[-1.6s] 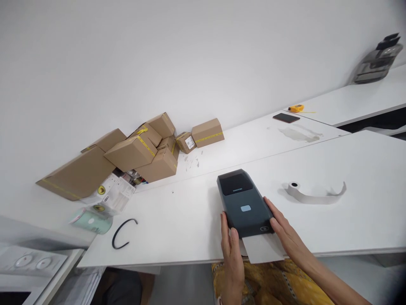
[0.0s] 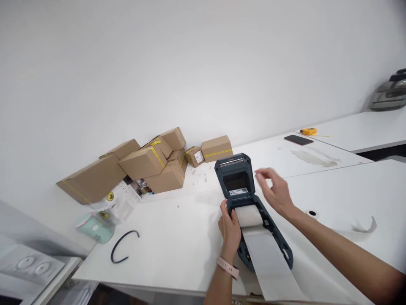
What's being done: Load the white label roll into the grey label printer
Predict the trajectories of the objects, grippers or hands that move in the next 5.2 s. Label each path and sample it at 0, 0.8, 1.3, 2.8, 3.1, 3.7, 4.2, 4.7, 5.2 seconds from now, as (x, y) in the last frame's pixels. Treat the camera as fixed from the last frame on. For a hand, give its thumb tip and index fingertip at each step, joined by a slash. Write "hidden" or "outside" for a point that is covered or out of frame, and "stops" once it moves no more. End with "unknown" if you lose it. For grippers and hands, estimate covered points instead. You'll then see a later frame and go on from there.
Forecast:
large white label roll: (249, 216) (251, 218) (286, 209) stops
small white label roll: (312, 216) (312, 216) hidden (313, 212) (256, 231) (249, 212) (248, 215) (250, 222) (250, 222)
left hand: (233, 211)/(228, 200) (233, 212)/(226, 199) (234, 210)/(226, 198) (237, 210)/(229, 201) (235, 211)/(229, 202) (238, 212)/(236, 205) (238, 211)/(236, 205) (256, 253)/(258, 238) (262, 273)/(271, 270)
right hand: (255, 175)/(250, 172) (254, 229)/(239, 212) (298, 228)/(266, 200) (319, 221)/(304, 215) (263, 245)/(266, 234) (242, 221)/(243, 217) (238, 219)/(235, 213) (274, 247)/(260, 245) (282, 275)/(267, 254)

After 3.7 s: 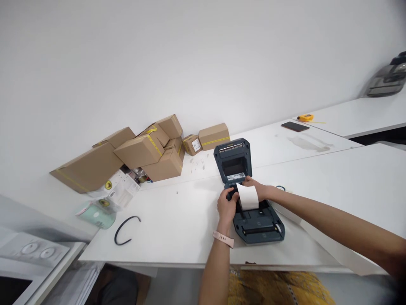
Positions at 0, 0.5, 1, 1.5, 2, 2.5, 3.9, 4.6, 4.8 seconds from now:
grey label printer: (247, 197) (247, 197) (247, 197) (247, 197) (248, 196) (254, 204) (252, 208) stops
left hand: (236, 194)/(234, 188) (235, 194)/(234, 188) (252, 229)/(255, 215) (257, 245)/(266, 241) (255, 245)/(266, 242) (255, 245)/(266, 246) (257, 243)/(266, 255) (241, 248)/(252, 265) (225, 240)/(235, 243)
right hand: (239, 202)/(240, 198) (235, 200)/(232, 195) (269, 223)/(256, 221) (275, 244)/(263, 229) (242, 130)/(233, 135) (274, 213)/(264, 203) (268, 215)/(271, 199) (270, 221)/(263, 210) (265, 222)/(256, 214)

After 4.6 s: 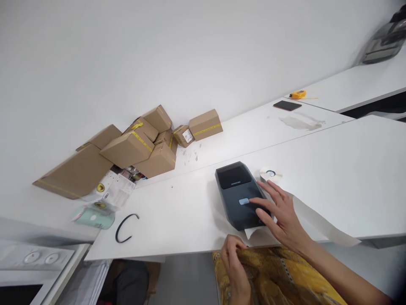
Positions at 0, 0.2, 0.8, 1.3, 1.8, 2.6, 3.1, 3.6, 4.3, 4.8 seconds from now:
grey label printer: (242, 197) (242, 197) (242, 197) (238, 190) (238, 189) (236, 186) stops
small white label roll: (237, 192) (237, 192) (237, 192) (237, 192) (237, 192) (233, 184) (233, 185) (258, 183) (299, 180) (293, 183)
left hand: (232, 236)/(243, 251) (216, 231)/(227, 232) (212, 193)/(213, 187) (227, 183)/(214, 176) (221, 186)/(212, 168) (221, 185)/(210, 168) stops
right hand: (258, 209)/(251, 199) (253, 211)/(245, 203) (250, 182)/(240, 169) (224, 120)/(219, 124) (215, 121)/(215, 122) (243, 189)/(240, 190) (233, 169)/(225, 169) unknown

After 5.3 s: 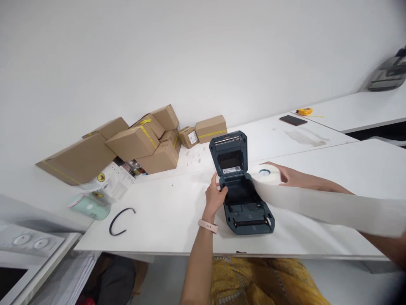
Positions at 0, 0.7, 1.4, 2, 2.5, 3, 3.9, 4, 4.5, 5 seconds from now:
grey label printer: (241, 188) (241, 188) (241, 188) (241, 188) (245, 191) (244, 199) stops
large white label roll: (266, 179) (238, 190) stops
left hand: (225, 187)/(216, 173) (225, 189)/(227, 184) (227, 189)/(228, 183) (232, 202)/(218, 194) (216, 216)/(213, 208) (231, 210)/(219, 199) (232, 214)/(223, 203) (232, 212)/(223, 202) (253, 250)/(269, 272) (262, 239)/(272, 269)
right hand: (269, 189)/(255, 172) (241, 202)/(230, 188) (238, 202)/(227, 185) (240, 155)/(236, 155) (252, 150)/(242, 151) (268, 212)/(259, 204) (267, 214)/(265, 198) (266, 213)/(265, 197) (276, 227)/(262, 211) (272, 227)/(262, 211)

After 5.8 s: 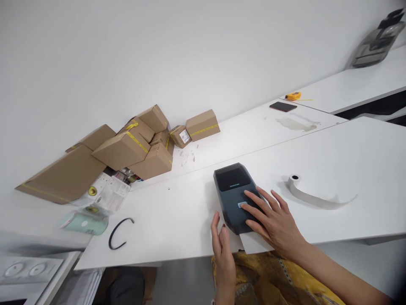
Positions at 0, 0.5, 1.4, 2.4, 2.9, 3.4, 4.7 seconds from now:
grey label printer: (240, 199) (241, 199) (238, 190) (235, 187) stops
large white label roll: (235, 189) (235, 189) (235, 189) (234, 190) (236, 190) (277, 170) (264, 176)
left hand: (220, 226)/(217, 214) (223, 220)/(217, 206) (213, 184)/(212, 181) (220, 188)/(215, 181) (218, 187)/(213, 180) (223, 184)/(215, 178) (223, 198)/(211, 180)
right hand: (247, 218)/(240, 206) (262, 217)/(261, 192) (237, 153)/(233, 142) (239, 196)/(221, 182) (246, 197)/(219, 180) (285, 178)/(265, 164) (293, 191)/(283, 188)

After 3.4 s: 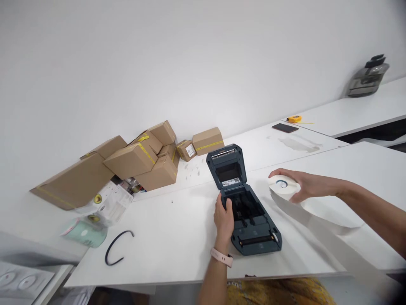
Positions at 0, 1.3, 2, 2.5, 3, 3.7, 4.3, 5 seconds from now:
grey label printer: (242, 204) (242, 204) (242, 204) (242, 204) (242, 204) (242, 202) (249, 210) (247, 216)
large white label roll: (284, 188) (271, 194) stops
small white label roll: hidden (300, 199) (242, 206) (243, 208) (243, 211) (243, 210) hidden hidden
left hand: (229, 200)/(221, 193) (229, 214)/(217, 194) (235, 213)/(222, 196) (236, 210)/(221, 196) (227, 220)/(222, 205) (253, 247)/(260, 246) (251, 262)/(260, 254) (247, 259)/(258, 259)
right hand: (291, 197)/(271, 182) (300, 210)/(290, 207) (235, 210)/(234, 203) unknown

